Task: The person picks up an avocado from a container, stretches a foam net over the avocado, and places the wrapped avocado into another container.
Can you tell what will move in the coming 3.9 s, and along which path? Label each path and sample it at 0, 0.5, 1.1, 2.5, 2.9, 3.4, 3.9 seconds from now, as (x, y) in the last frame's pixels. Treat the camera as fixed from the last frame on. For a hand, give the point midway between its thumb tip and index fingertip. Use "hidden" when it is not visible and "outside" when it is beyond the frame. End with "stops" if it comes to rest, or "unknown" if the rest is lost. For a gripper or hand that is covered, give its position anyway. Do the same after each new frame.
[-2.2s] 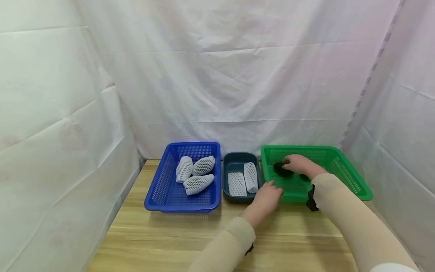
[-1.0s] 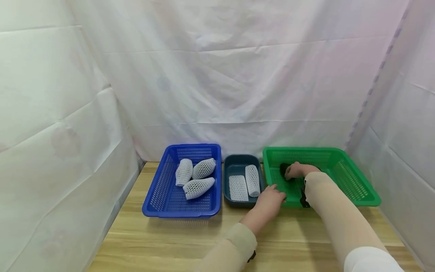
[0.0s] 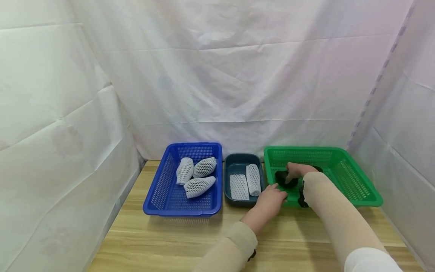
dark green avocado: (285, 179) (287, 180) (286, 173) (260, 185) (259, 188) (254, 190) (254, 194)
left hand: (287, 201) (288, 201) (282, 181) (248, 184) (246, 184) (242, 188) (241, 192)
right hand: (287, 177) (285, 176) (284, 170) (265, 183) (266, 184) (262, 191) (263, 199)

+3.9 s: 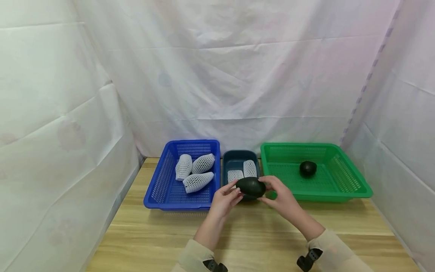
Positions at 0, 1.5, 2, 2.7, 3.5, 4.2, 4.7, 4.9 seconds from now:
dark green avocado: (251, 187) (250, 209) (249, 208) (250, 207) (252, 211) (250, 209) (248, 205) (247, 205)
left hand: (239, 186) (240, 212) (239, 212) (240, 209) (236, 210) (240, 210) (238, 205) (237, 205)
right hand: (260, 192) (258, 212) (257, 212) (257, 210) (257, 210) (253, 210) stops

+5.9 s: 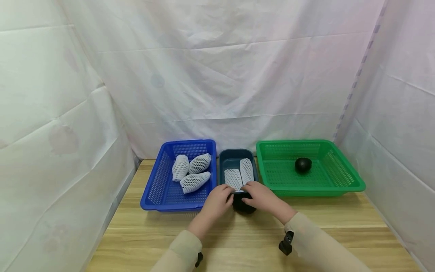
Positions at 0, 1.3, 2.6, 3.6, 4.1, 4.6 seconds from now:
white foam net sleeve: (233, 179) (233, 179) (244, 188) (240, 199) (228, 197) (220, 198)
left hand: (235, 195) (236, 200) (238, 192) (231, 200) (219, 199) (211, 202)
right hand: (242, 197) (239, 199) (253, 183) (261, 186) (254, 205) (250, 209)

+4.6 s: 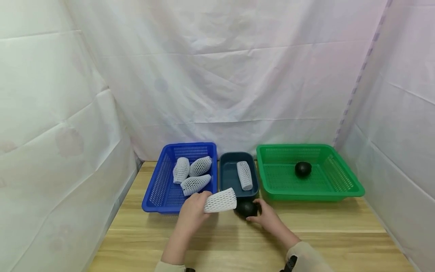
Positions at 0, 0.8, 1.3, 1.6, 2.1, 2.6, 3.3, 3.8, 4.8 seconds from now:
dark green avocado: (247, 209) (261, 204) (258, 202) (255, 205) (251, 208) (245, 208) (240, 208) (237, 209) (235, 211)
white foam net sleeve: (220, 201) (226, 206) (223, 205) (226, 207) (233, 211) (236, 211) (234, 210) (237, 210) (237, 211)
left hand: (211, 205) (217, 209) (215, 209) (218, 209) (225, 213) (232, 212) (235, 209) (238, 209) (240, 212)
right hand: (250, 212) (267, 203) (267, 201) (263, 203) (256, 206) (251, 208) (248, 210) stops

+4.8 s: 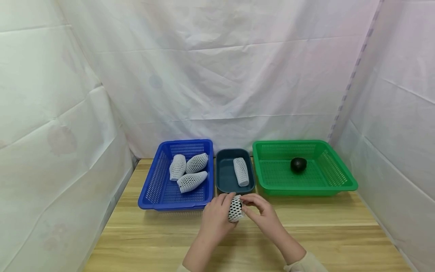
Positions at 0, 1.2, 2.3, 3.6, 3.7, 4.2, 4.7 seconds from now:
dark green avocado: (231, 208) (232, 202) (233, 198) (193, 189) (194, 190) (191, 187) (193, 193)
white foam net sleeve: (233, 208) (231, 201) (234, 199) (195, 188) (195, 190) (192, 188) (194, 193)
left hand: (236, 208) (227, 205) (226, 200) (189, 191) (188, 192) (185, 189) (186, 193)
right hand: (242, 205) (247, 201) (245, 204) (207, 207) stops

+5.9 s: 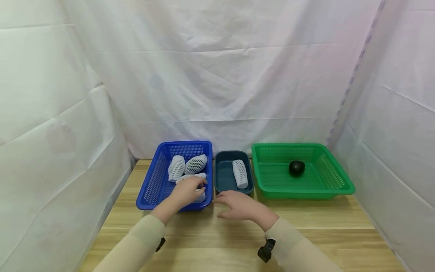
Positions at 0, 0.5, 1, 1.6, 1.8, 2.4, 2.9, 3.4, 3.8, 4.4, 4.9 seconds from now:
dark green avocado: (296, 168) (296, 168) (296, 168) (295, 169) (295, 167) (294, 166) (293, 170) (286, 171) (273, 170) (250, 188) (243, 198)
left hand: (206, 188) (229, 194) (240, 194) (246, 196) (248, 197) (246, 197) (247, 198) (248, 199) (248, 194) (239, 190) (233, 200)
right hand: (215, 211) (240, 189) (269, 167) (286, 164) (290, 164) (289, 170) (292, 175) (283, 173) (272, 171) (252, 185) (250, 197)

